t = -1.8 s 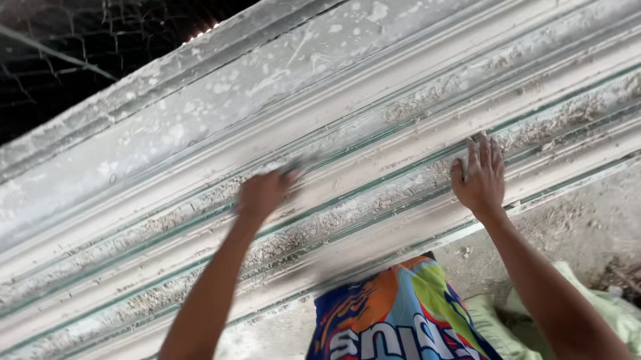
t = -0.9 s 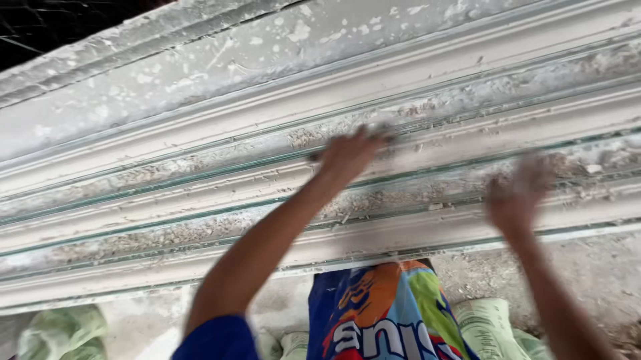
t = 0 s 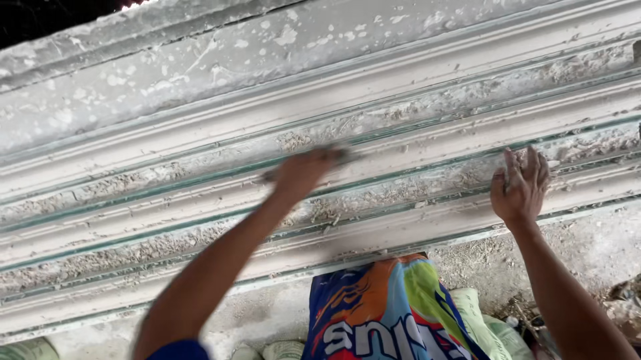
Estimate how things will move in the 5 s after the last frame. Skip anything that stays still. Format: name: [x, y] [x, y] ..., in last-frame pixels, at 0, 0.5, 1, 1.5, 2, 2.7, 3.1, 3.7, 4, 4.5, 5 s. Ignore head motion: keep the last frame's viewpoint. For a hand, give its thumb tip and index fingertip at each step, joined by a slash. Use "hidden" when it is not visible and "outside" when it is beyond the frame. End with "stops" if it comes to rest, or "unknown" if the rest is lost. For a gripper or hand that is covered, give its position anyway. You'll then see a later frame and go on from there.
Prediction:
putty knife with purple handle: [316, 164] [417, 126] [427, 129] [621, 89] [384, 133] [546, 92] [634, 80] outside outside outside [466, 186]
left hand: [345, 147]/[335, 145] [436, 135]/[446, 130] [448, 137]/[446, 119] outside [396, 131]/[376, 141] [556, 96]/[572, 82] outside outside outside outside [474, 190]/[474, 193]
right hand: [500, 172]/[507, 146] [503, 172]/[512, 141] [632, 137]/outside outside outside outside [640, 129]/outside [633, 133]/outside [631, 137]/outside outside [635, 137]/outside

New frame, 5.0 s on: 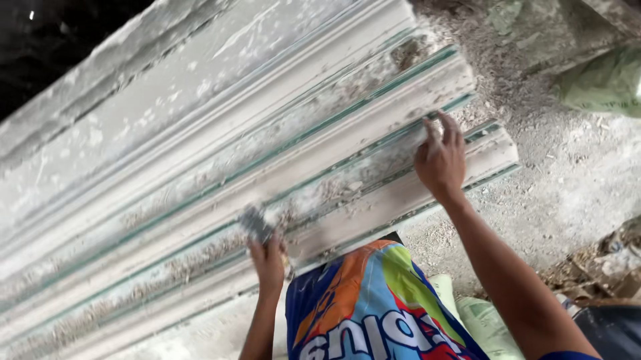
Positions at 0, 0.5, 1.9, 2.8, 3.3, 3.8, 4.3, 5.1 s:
putty knife with purple handle: [263, 234] [208, 342] outside outside outside outside outside outside
left hand: [273, 235]/[275, 238] [225, 340]/[232, 330] outside outside outside outside outside outside
right hand: [425, 142]/[425, 117] [358, 211]/[346, 201] outside outside outside outside outside outside

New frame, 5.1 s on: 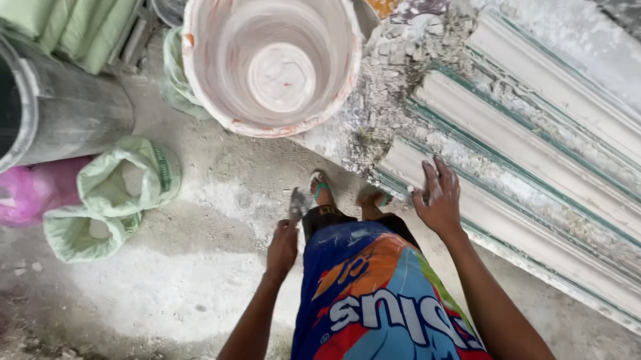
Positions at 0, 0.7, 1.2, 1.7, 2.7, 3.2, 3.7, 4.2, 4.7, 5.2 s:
putty knife with purple handle: [294, 213] [331, 176] [319, 159] [366, 105] [356, 95] [356, 95] [356, 95] [356, 95] [361, 98] [528, 150]
green hand brush: hidden hidden hidden hidden outside outside [618, 86] [435, 144] [331, 169] [455, 22]
left hand: [297, 237]/[300, 216] [322, 195]/[324, 178] [311, 179]/[312, 164] [359, 124]/[358, 106] [463, 170]/[479, 145] [452, 165]/[459, 144] [460, 160]/[465, 143] [431, 162]/[431, 154] [341, 183]/[335, 167] [441, 31]/[466, 10]
right hand: [417, 194]/[425, 166] [417, 193]/[426, 165] [416, 194]/[425, 165] [450, 185]/[452, 167] outside unknown

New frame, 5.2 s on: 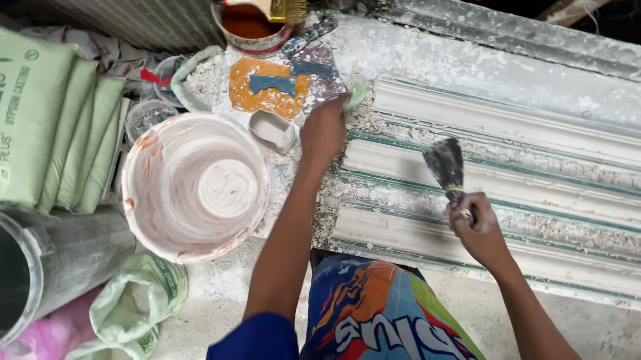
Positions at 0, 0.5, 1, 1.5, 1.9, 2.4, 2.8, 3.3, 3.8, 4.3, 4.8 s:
putty knife with purple handle: [453, 184] [451, 225] [413, 195] [399, 172] stops
green hand brush: [353, 98] [344, 127] [329, 157] [341, 194] [351, 194] [351, 194] [351, 194] [351, 194] [351, 194] [351, 194] [360, 205]
plaster-coated orange bucket: [196, 187] [196, 187] [196, 187] [196, 187] [196, 187] [113, 152] [89, 52] [184, 66] [189, 73] stops
left hand: [336, 116]/[350, 94] [333, 120]/[329, 113] [324, 173]/[319, 160] [356, 222]/[354, 203] [133, 262]/[143, 251] [25, 169]/[70, 169] [38, 64]/[58, 76] [141, 64]/[156, 78] [114, 79]/[120, 89] [247, 171]/[256, 160] [367, 255]/[379, 238]
right hand: [455, 213]/[461, 212] [450, 251]/[456, 248] [420, 222]/[419, 215] [394, 205]/[407, 176] [366, 196]/[359, 180] [195, 122]/[186, 116] [135, 10]/[148, 35] [212, 45]/[238, 53] [124, 74]/[130, 80] [375, 239]/[391, 226] [390, 240]/[401, 229]

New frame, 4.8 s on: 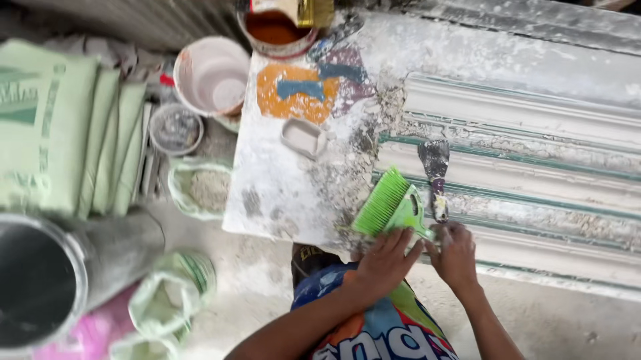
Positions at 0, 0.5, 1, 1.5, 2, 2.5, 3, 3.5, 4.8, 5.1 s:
green hand brush: [395, 208] [350, 216] [348, 210] [337, 188] [341, 212] [282, 221] [299, 206] [314, 199] [221, 188] [292, 210]
left hand: [408, 260]/[420, 244] [369, 235]/[377, 217] [340, 208]/[336, 192] [338, 198]/[337, 190] [334, 217]/[333, 214] [273, 230]/[277, 215] [295, 206]/[287, 191] [302, 203]/[299, 189] [215, 190]/[215, 172] [275, 205]/[269, 185]
right hand: [427, 243]/[437, 231] [399, 272]/[400, 232] [418, 190]/[419, 175] [432, 217]/[429, 202] [432, 218]/[428, 204] [430, 215]/[427, 204] [432, 216]/[427, 203] [431, 216]/[426, 204] [428, 215]/[425, 203] [422, 207]/[425, 196]

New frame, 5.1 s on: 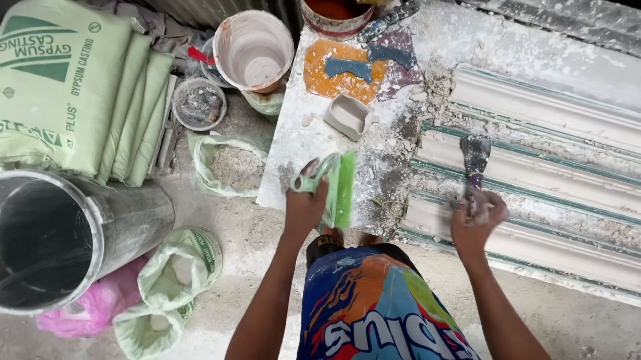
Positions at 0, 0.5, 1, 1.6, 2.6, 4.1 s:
putty knife with purple handle: [475, 174] [475, 174] [475, 174] [475, 174] [475, 174] [379, 112]
green hand brush: [335, 188] [315, 205] [323, 192] [341, 148] [286, 131] [378, 175]
small white plastic scoop: [347, 117] [349, 117] [383, 79] [431, 41] stops
left hand: [323, 180]/[318, 159] [302, 201]/[294, 185] [314, 189]/[310, 174] [340, 145]/[342, 148] [286, 127]/[287, 143] [382, 199]/[378, 187]
right hand: [463, 199]/[466, 189] [365, 132]/[372, 134] [400, 85]/[404, 81] [430, 57]/[434, 53] [470, 200]/[484, 180] [401, 142]/[406, 123]

